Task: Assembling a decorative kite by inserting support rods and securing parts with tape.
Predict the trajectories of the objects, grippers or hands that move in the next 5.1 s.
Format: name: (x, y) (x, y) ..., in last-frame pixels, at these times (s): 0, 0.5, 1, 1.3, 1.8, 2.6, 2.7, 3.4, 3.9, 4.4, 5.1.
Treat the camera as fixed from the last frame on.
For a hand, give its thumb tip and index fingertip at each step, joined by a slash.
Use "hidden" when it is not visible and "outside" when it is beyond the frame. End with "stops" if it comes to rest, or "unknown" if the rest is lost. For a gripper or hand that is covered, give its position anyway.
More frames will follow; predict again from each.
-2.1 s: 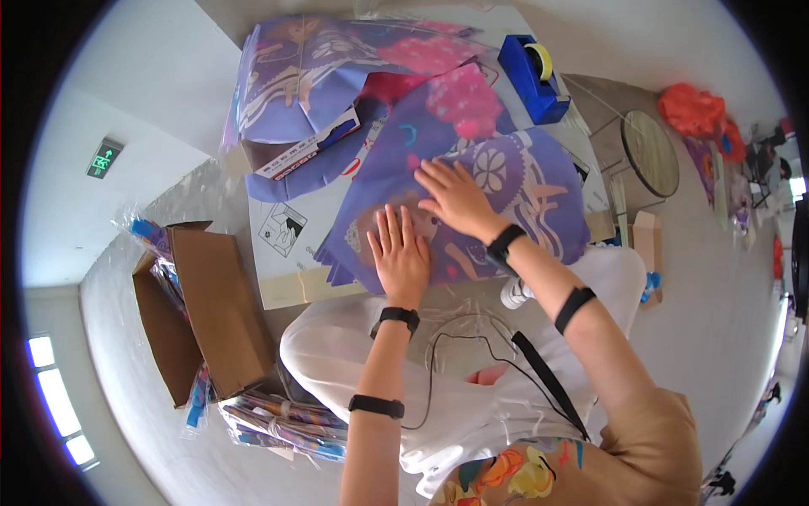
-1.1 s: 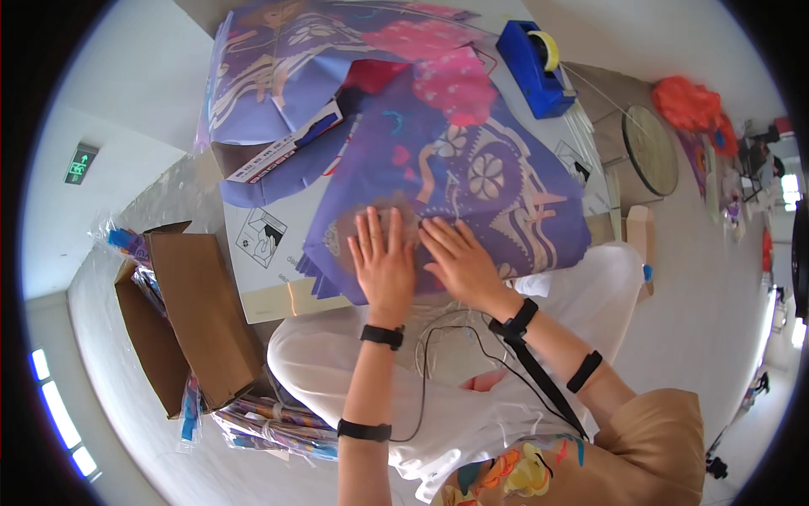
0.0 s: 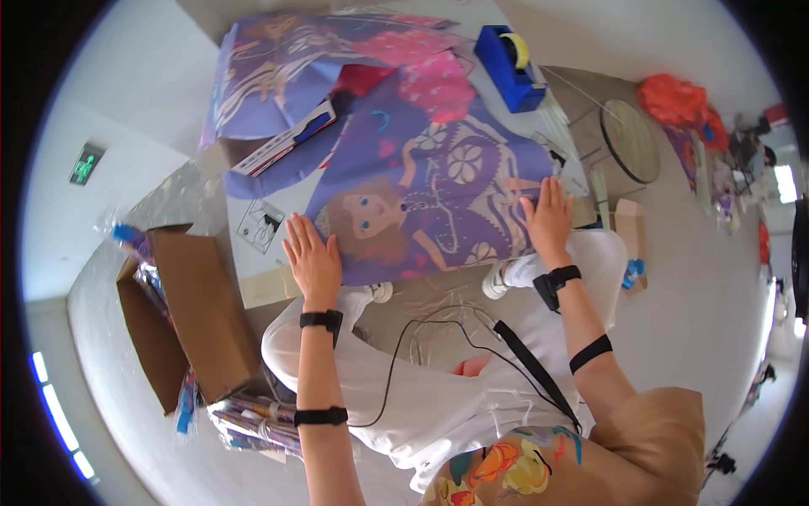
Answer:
left hand: (332, 237)/(306, 213) (430, 230)/(421, 198) unknown
right hand: (524, 199)/(546, 177) (453, 156)/(458, 130) (450, 143)/(459, 112) (427, 229)/(436, 193) (519, 204)/(542, 176) (487, 217)/(503, 191) (518, 210)/(537, 187) (533, 200)/(556, 179) (489, 262)/(421, 283) (469, 305)/(410, 315) (439, 372)/(436, 352)

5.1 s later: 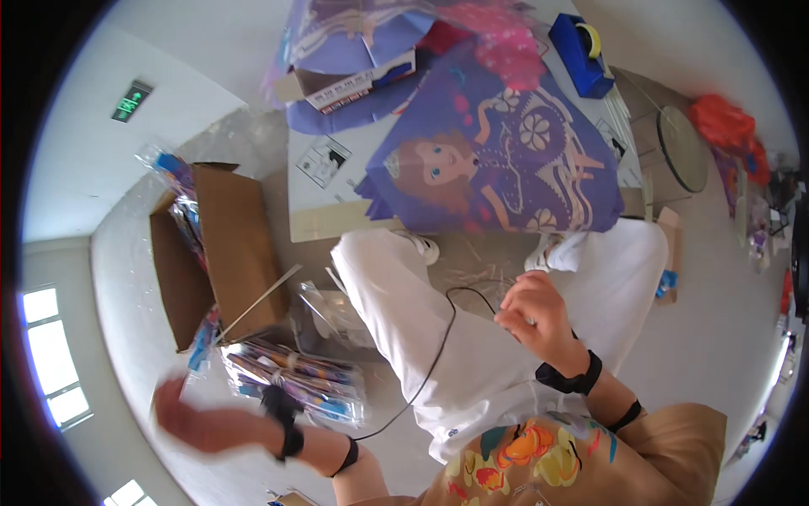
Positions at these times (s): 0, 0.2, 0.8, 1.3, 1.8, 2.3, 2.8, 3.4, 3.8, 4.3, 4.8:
thin white support rod: (247, 312) (219, 488) (541, 222) (521, 219) (518, 219) (517, 225) (514, 290) (512, 286) (486, 177) (478, 169) (480, 168)
right hand: (497, 321)/(498, 300) (477, 335)/(494, 283) (606, 292)/(600, 282) (592, 282)/(587, 274) (588, 280)/(586, 271) (595, 288)/(591, 278) (594, 333)/(589, 325) (609, 325)/(604, 313) (527, 183)/(529, 181) (508, 171)/(509, 168) (499, 172)/(499, 167)

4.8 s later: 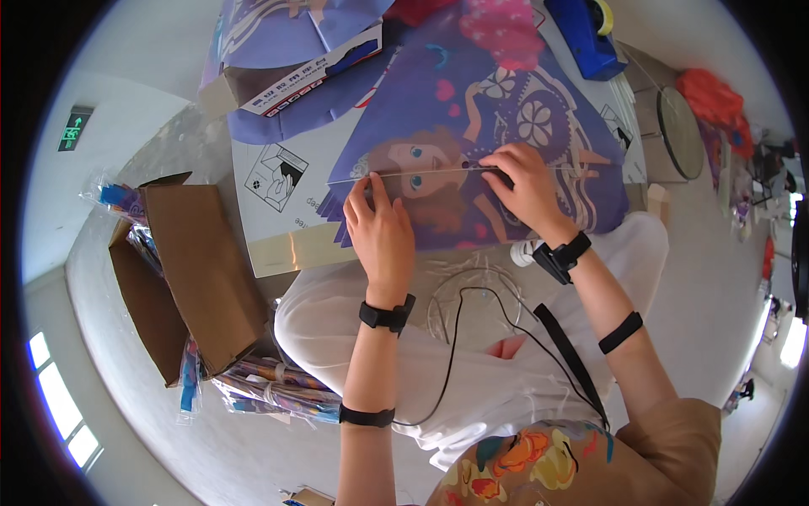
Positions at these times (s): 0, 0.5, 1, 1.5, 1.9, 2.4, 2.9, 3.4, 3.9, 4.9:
thin white support rod: (468, 168) (467, 164) (487, 162) (487, 162) (479, 164) (465, 164) (469, 164) (466, 165) (485, 161) (500, 161)
right hand: (490, 171)/(491, 165) (477, 163)/(480, 161) (481, 166)/(478, 165) (490, 166)/(483, 163) (490, 165)/(486, 162) (474, 164)/(477, 162) (474, 163)/(477, 163) (472, 165)/(475, 163) (471, 165)/(471, 164) (502, 172)/(502, 161)

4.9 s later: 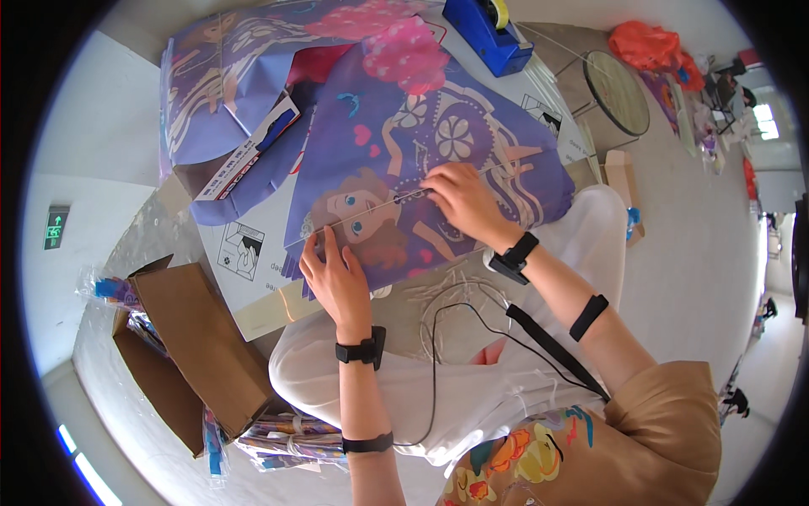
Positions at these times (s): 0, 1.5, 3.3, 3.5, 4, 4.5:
left hand: (343, 250)/(329, 229) (575, 238)/(563, 207) (502, 44)/(498, 52) (501, 44)/(498, 54) (455, 25)/(461, 20) (236, 291)/(232, 275)
right hand: (434, 195)/(430, 185) (504, 29)/(505, 32) (623, 279)/(623, 285) (625, 285)/(624, 291) (652, 267)/(652, 262) (554, 178)/(548, 164)

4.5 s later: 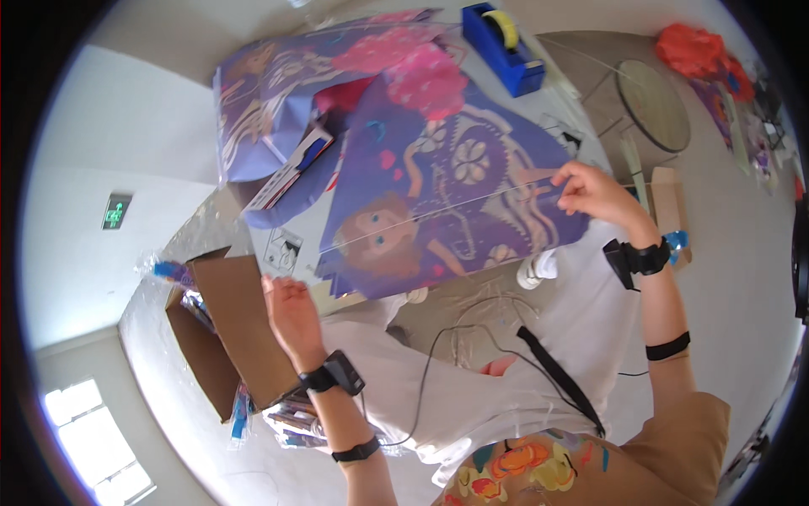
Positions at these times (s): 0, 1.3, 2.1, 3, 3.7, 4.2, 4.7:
long strip of clear tape: (423, 218) (431, 214) (426, 218) (430, 217) (426, 216) (419, 218) (402, 227)
left hand: (271, 284)/(270, 272) (311, 256)/(311, 258) (317, 252)/(315, 255) (321, 252)/(318, 256) (324, 250)/(322, 254) (322, 250)/(320, 253) (321, 253)/(310, 252)
right hand: (566, 202)/(561, 187) (541, 181)/(549, 171) (546, 178)/(553, 168) (543, 179)/(558, 169) (380, 218)/(371, 217) (582, 159)/(571, 151) (324, 232)/(325, 227)

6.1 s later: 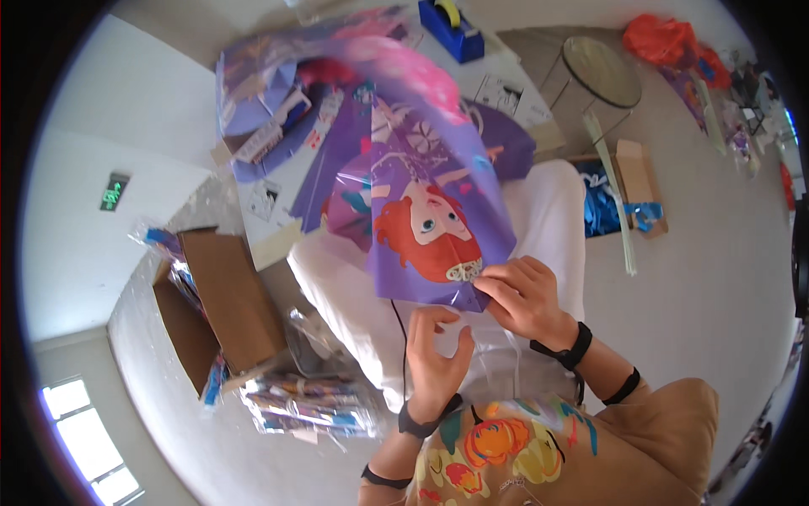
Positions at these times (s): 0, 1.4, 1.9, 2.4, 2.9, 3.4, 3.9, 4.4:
purple princess kite sheet: (430, 183) (440, 198) (441, 198) (441, 196) (438, 202) (443, 199) (443, 196) (432, 190)
thin white support rod: (423, 190) (435, 211) (436, 211) (437, 208) (420, 217) (426, 219) (425, 216) (419, 202)
left hand: (457, 326)/(460, 316) (468, 303)/(474, 295) (468, 304)/(474, 294) (475, 306)/(478, 297) (480, 322)/(474, 307) (477, 319)/(475, 307) (477, 318)/(475, 304) (460, 296)/(470, 290)
right hand: (490, 296)/(482, 281) (504, 313)/(496, 303) (500, 321)/(498, 315) (497, 309)/(492, 279) (487, 75)/(495, 63) (471, 31)/(474, 37) (484, 48)/(489, 54) (475, 123)/(472, 125)

